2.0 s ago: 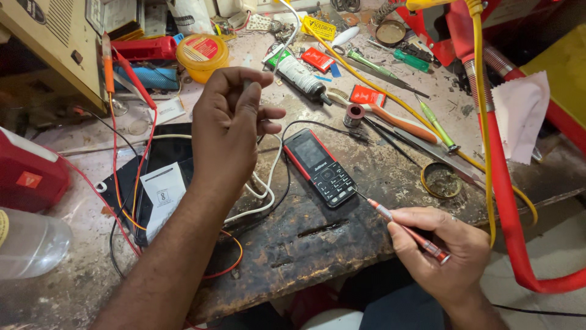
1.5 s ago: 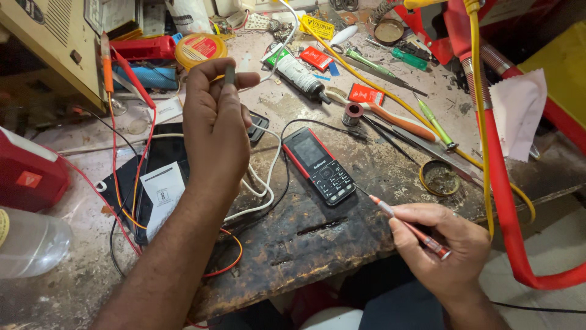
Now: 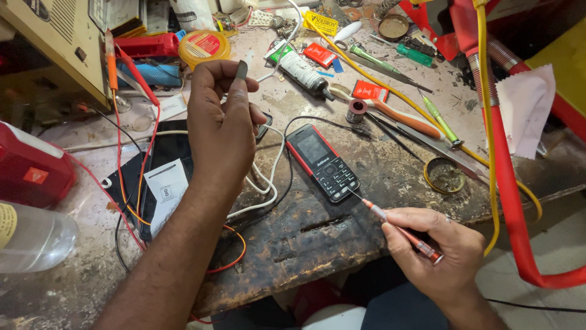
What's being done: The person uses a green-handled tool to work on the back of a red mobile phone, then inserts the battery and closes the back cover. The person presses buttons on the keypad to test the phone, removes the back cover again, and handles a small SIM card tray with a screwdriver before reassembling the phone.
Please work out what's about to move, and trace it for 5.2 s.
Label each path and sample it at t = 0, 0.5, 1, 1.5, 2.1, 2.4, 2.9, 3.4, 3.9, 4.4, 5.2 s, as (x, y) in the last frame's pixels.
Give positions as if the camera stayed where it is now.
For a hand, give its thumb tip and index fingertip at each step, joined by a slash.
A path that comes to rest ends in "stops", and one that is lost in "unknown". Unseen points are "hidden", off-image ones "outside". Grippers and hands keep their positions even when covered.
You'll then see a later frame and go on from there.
orange and silver precision screwdriver: (401, 229) (432, 192) (423, 191) (393, 237) (390, 240) (419, 216) (422, 193) (423, 220) (392, 237) (428, 211) (433, 192)
small black keypad strip: (242, 71) (244, 71) (246, 72) (251, 73) (258, 77) (262, 76) (270, 76) (271, 79) (273, 79) stops
left hand: (241, 80)/(241, 74) (244, 80)/(243, 76) (245, 81)/(245, 77) (251, 83)/(249, 77) (252, 84)/(256, 77) (256, 85)/(257, 75) (260, 87)/(259, 80) (262, 87)/(261, 79) (262, 88)/(262, 80) stops
right hand: (387, 225)/(393, 213) (420, 189)/(428, 178) (413, 189)/(420, 177) (382, 233)/(388, 218) (381, 234)/(386, 221) (408, 208)/(416, 195) (411, 189)/(419, 176) (410, 213)/(416, 201) (379, 233)/(384, 220) (415, 203)/(423, 192) (421, 190)/(428, 178)

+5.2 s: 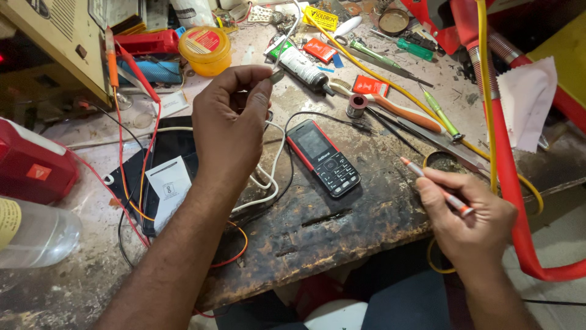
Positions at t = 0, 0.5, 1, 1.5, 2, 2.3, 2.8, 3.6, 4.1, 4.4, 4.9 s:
orange and silver precision screwdriver: (434, 184) (405, 219) (418, 214) (428, 186) (428, 186) (422, 213) (396, 225) (407, 221) (412, 139) (406, 139) (397, 138)
small black keypad strip: (277, 76) (276, 76) (277, 76) (277, 77) (278, 77) (278, 77) (280, 78) (278, 83) (340, 129) (370, 150) (366, 154)
left hand: (267, 83)/(267, 77) (267, 84)/(267, 76) (267, 84)/(267, 76) (266, 85)/(267, 77) (267, 84)/(268, 76) (269, 85)/(268, 75) (270, 85)/(271, 79) (267, 90)/(272, 78) (326, 130)/(323, 116) (354, 157)/(356, 140) (353, 160)/(354, 124)
right hand: (423, 183)/(429, 171) (394, 215)/(402, 202) (407, 206)/(416, 195) (418, 181)/(425, 168) (418, 182)/(423, 171) (413, 208)/(418, 197) (386, 221)/(393, 208) (400, 211)/(409, 202) (407, 150)/(408, 137) (391, 148)/(383, 137) (380, 170)/(380, 151)

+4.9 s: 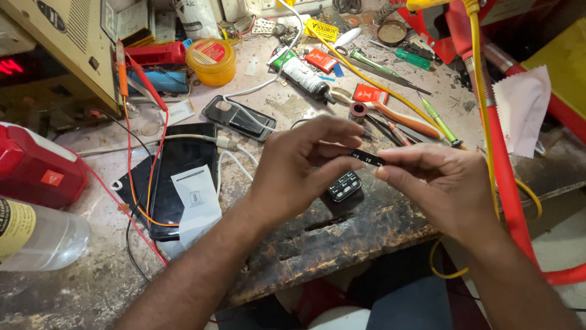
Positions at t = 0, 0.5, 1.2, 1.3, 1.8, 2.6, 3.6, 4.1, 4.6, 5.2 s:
red and black keypad phone: (333, 174) (333, 174) (330, 169) (330, 170) (330, 170) (329, 168) (327, 170) (326, 171) (325, 174) (340, 159)
small black keypad strip: (368, 159) (366, 179) (347, 189) (347, 190) (346, 191) (349, 190) (346, 192) (346, 194) (348, 191) (369, 170)
left hand: (356, 165)/(356, 130) (358, 183)/(351, 95) (329, 171)/(332, 140) (328, 177)/(333, 152) (336, 183)/(326, 146) (340, 199)/(325, 151) (328, 173)/(322, 148) (328, 206)/(325, 149) (324, 210)/(334, 148) (341, 188)/(346, 138)
right hand: (382, 175)/(382, 156) (373, 192)/(363, 165) (367, 192)/(360, 175) (366, 193)/(359, 176) (365, 194)/(356, 177) (360, 197)/(357, 183) (351, 220)/(340, 196) (350, 204)/(352, 186) (347, 207)/(360, 170) (410, 141)/(376, 150)

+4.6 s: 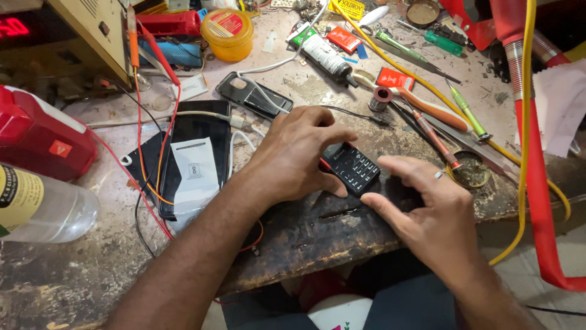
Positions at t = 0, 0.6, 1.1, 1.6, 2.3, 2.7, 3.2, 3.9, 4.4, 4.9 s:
red and black keypad phone: (343, 161) (363, 147) (363, 147) (361, 146) (354, 149) (352, 147) (358, 150) (357, 146) (365, 125) (285, 103)
small black keypad strip: (366, 181) (394, 160) (392, 159) (392, 158) (388, 159) (388, 156) (398, 157) (395, 158) (396, 155) hidden
left hand: (340, 199)/(354, 134) (361, 177)/(372, 124) (360, 173)/(375, 122) (360, 177)/(369, 122) (360, 181)/(365, 122) (357, 179)/(361, 120) (372, 181)/(360, 130) (361, 186)/(379, 92) (367, 165)/(356, 53) (279, 67)/(266, 47)
right hand: (365, 197)/(382, 159) (440, 131)/(400, 140) (415, 140)/(395, 138) (428, 135)/(394, 138) (398, 146)/(383, 138) (381, 186)/(381, 132) (392, 181)/(405, 141) (395, 168)/(393, 123) (395, 146)/(389, 128) (366, 156)/(373, 133)

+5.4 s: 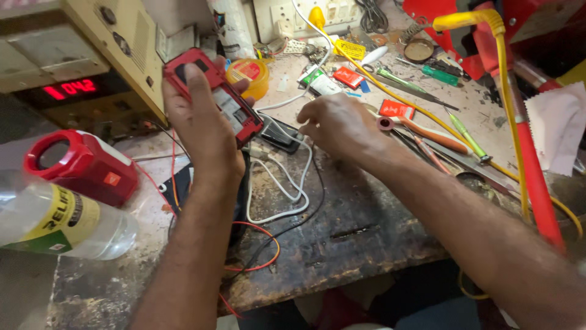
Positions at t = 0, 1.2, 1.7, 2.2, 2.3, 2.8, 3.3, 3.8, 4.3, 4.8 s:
red and black keypad phone: (213, 99) (284, 104) (286, 108) (260, 99) (249, 95) (232, 91) (282, 109) (284, 105) (314, 121) (330, 168)
black phone battery: (279, 136) (288, 118) (283, 126) (270, 114) (260, 109) (243, 105) (283, 119) hidden hidden hidden
black phone back cover: (275, 134) (275, 134) (275, 134) (275, 134) (275, 134) (276, 131) (287, 64) (272, 96) (307, 110) (337, 122)
left hand: (191, 67)/(196, 58) (248, 78)/(286, 81) (255, 83)/(283, 84) (255, 76)/(265, 72) (245, 71)/(254, 65) (242, 73)/(231, 62) (245, 80)/(281, 77) (292, 101)/(286, 71) (321, 119)/(304, 67) (357, 187)/(361, 166)
right hand: (302, 130)/(299, 123) (301, 108)/(300, 87) (282, 124)/(282, 100) (306, 104)/(297, 82) (307, 99)/(301, 83) (289, 145)/(303, 128) (313, 103)/(308, 96) (308, 111)/(307, 94) (326, 92)/(324, 63) (337, 108)/(344, 128)

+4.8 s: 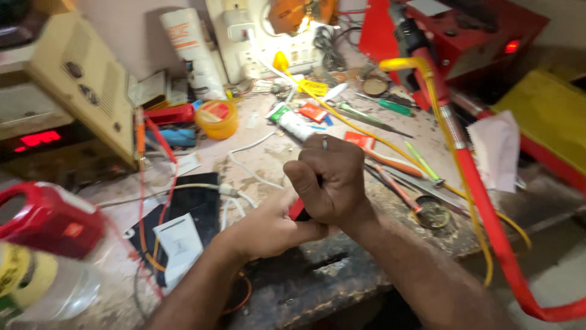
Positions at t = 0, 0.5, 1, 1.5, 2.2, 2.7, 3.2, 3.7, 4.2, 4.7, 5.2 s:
red and black keypad phone: (302, 204) (321, 186) (328, 180) (304, 159) (319, 164) (533, 143) (431, 174) stops
black phone back cover: (302, 172) (328, 186) (334, 181) (305, 161) hidden hidden hidden hidden hidden hidden hidden
left hand: (326, 225)/(329, 202) (330, 218)/(330, 201) (333, 218)/(329, 195) (303, 186)/(278, 132) (271, 146)/(304, 144) (274, 144)/(295, 141) (271, 143)/(292, 145) (278, 148)/(288, 147) (276, 148)/(280, 151) (279, 175)/(284, 160) (239, 138)/(238, 135)
right hand: (298, 155)/(308, 170) (349, 131)/(332, 159) (382, 105)/(345, 150) (307, 151)/(309, 148) (327, 177)/(335, 150) (508, 127)/(557, 90) (464, 137)/(464, 125) (437, 144)/(439, 140) (324, 216)/(325, 206) (289, 219)/(291, 176) (228, 238)/(228, 198)

